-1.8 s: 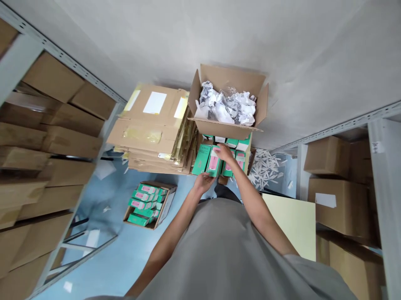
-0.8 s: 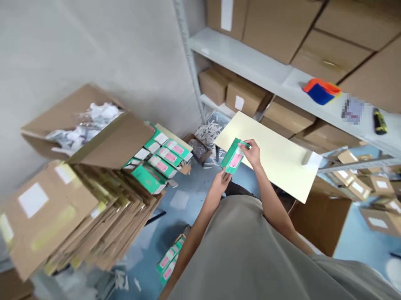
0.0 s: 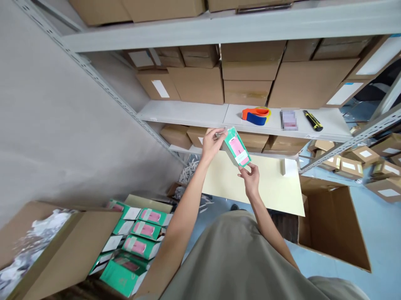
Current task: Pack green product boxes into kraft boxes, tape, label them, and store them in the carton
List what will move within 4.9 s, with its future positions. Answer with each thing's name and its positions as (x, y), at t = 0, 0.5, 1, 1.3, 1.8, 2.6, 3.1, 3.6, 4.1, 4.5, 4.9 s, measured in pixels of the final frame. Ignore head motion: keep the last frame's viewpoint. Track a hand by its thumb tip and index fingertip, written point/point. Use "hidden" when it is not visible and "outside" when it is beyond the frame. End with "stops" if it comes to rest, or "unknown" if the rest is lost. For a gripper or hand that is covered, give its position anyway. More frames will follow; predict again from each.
green product box with pink bottle picture: (236, 148) (243, 139) (234, 135) (233, 136) (236, 139) (238, 137) (239, 137) (238, 138) (237, 140) (235, 141) (239, 139)
left hand: (226, 132)/(225, 131) (236, 121)/(235, 123) (231, 143)/(234, 142) (232, 144)/(228, 139) (230, 147)/(233, 150) (239, 148)/(231, 145) (234, 148)/(231, 145) (238, 149)/(230, 146) (233, 150)/(232, 147) (236, 152)/(228, 146) (243, 156)/(233, 146)
right hand: (240, 166)/(247, 165) (244, 156)/(252, 152) (240, 150)/(239, 151) (238, 150)/(238, 148) (242, 151)/(241, 149) (237, 152)/(247, 145) (241, 151)/(242, 150) (238, 152)/(243, 148) (243, 152)/(242, 153) (242, 151)/(243, 148) (236, 152)/(244, 145)

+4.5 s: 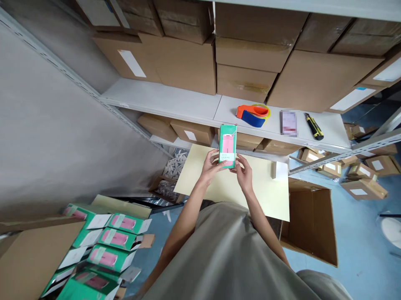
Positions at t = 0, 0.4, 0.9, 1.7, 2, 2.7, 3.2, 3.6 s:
green product box with pink bottle picture: (227, 147) (233, 145) (232, 146) (231, 149) (226, 147) (224, 150) (191, 161) (184, 159)
left hand: (227, 161)/(218, 152) (235, 167)/(225, 153) (227, 165)/(219, 161) (225, 168)/(218, 169) (225, 168)/(214, 167) (211, 166)/(207, 165) (191, 162)/(191, 163) (185, 169)/(185, 168)
right hand: (235, 161)/(236, 154) (227, 161)/(237, 151) (234, 159)/(236, 154) (230, 162)/(238, 156) (227, 160)/(237, 151) (225, 155)/(240, 141) (196, 174)/(194, 165) (194, 156)/(195, 152)

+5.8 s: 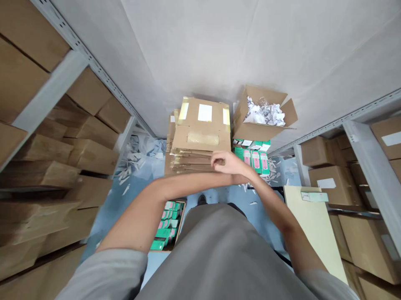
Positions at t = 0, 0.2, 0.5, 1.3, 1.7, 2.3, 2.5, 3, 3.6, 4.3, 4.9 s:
small kraft box with white labels: (202, 125) (202, 125) (203, 124) (322, 114) (376, 216) (395, 265) (382, 263) (376, 263) (396, 266) outside (396, 264)
right hand: (213, 164)/(209, 166) (212, 154)/(210, 141) (216, 151)/(212, 143) (328, 152)/(318, 151) (362, 254)/(356, 250) (364, 286)/(360, 284) (352, 279)/(356, 281) (359, 283)/(349, 270) (375, 282)/(360, 270) (373, 281)/(388, 284) (369, 271)/(358, 265)

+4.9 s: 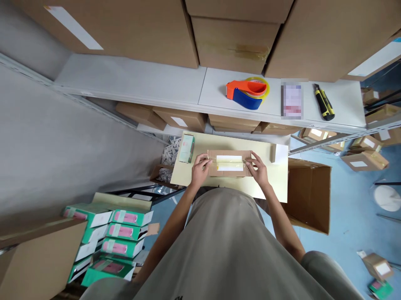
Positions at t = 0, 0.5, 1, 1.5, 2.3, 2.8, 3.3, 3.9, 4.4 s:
small kraft box with white labels: (229, 163) (229, 167) (227, 168) (221, 183) stops
orange and blue tape dispenser: (247, 92) (247, 92) (247, 92) (246, 93) (235, 146) (223, 164) (229, 168) (236, 172) (233, 159)
left hand: (211, 161)/(213, 162) (212, 161)/(207, 155) (212, 162)/(208, 155) (228, 131)/(227, 116) (224, 164)/(223, 159) (208, 171)/(209, 164) (213, 162)/(212, 160) (203, 163)/(204, 165) (200, 160)/(202, 164)
right hand: (247, 163)/(245, 162) (247, 162)/(248, 158) (248, 162)/(248, 160) (248, 107)/(252, 90) (228, 156)/(228, 146) (218, 178)/(219, 167) unknown

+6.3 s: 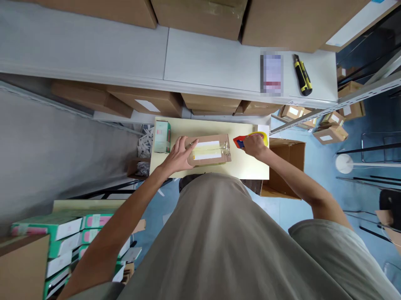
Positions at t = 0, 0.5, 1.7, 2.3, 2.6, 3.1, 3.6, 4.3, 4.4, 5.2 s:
small kraft box with white labels: (208, 151) (209, 156) (208, 152) (208, 143) (212, 150) (210, 147) (210, 152) (160, 170) (117, 199) (63, 272)
orange and blue tape dispenser: (249, 141) (245, 110) (223, 67) stops
left hand: (192, 165)/(197, 141) (217, 150)/(214, 117) (195, 154)/(187, 156) (189, 152)/(188, 154) (194, 164)/(193, 160) (183, 142)/(185, 137) (202, 163)/(190, 145) (119, 193)/(130, 187) (70, 242)/(89, 226) outside
right hand: (240, 149)/(243, 144) (238, 120)/(248, 111) (217, 152)/(223, 151) (231, 152)/(229, 148) (232, 163)/(229, 162) (240, 142)/(230, 142) (225, 154)/(225, 152) (183, 162)/(193, 161) (138, 181)/(159, 174) (18, 276)/(45, 236)

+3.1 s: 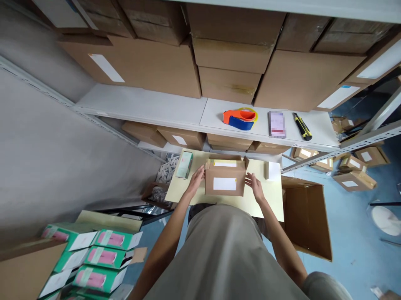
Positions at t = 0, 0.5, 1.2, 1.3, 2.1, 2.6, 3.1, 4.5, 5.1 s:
small kraft box with white labels: (225, 176) (225, 181) (182, 191) (144, 212) (68, 287) stops
crumpled white paper ball: hidden hidden hidden hidden hidden hidden outside (29, 297) (29, 297)
left hand: (204, 169)/(205, 166) (217, 190)/(208, 173) (146, 206)/(154, 203) (97, 246)/(112, 235) outside outside outside outside outside
right hand: (252, 173)/(244, 174) (239, 184)/(238, 182) (202, 185)/(209, 186) (165, 197)/(179, 195) (47, 272)/(77, 238) outside outside outside outside/(44, 297)

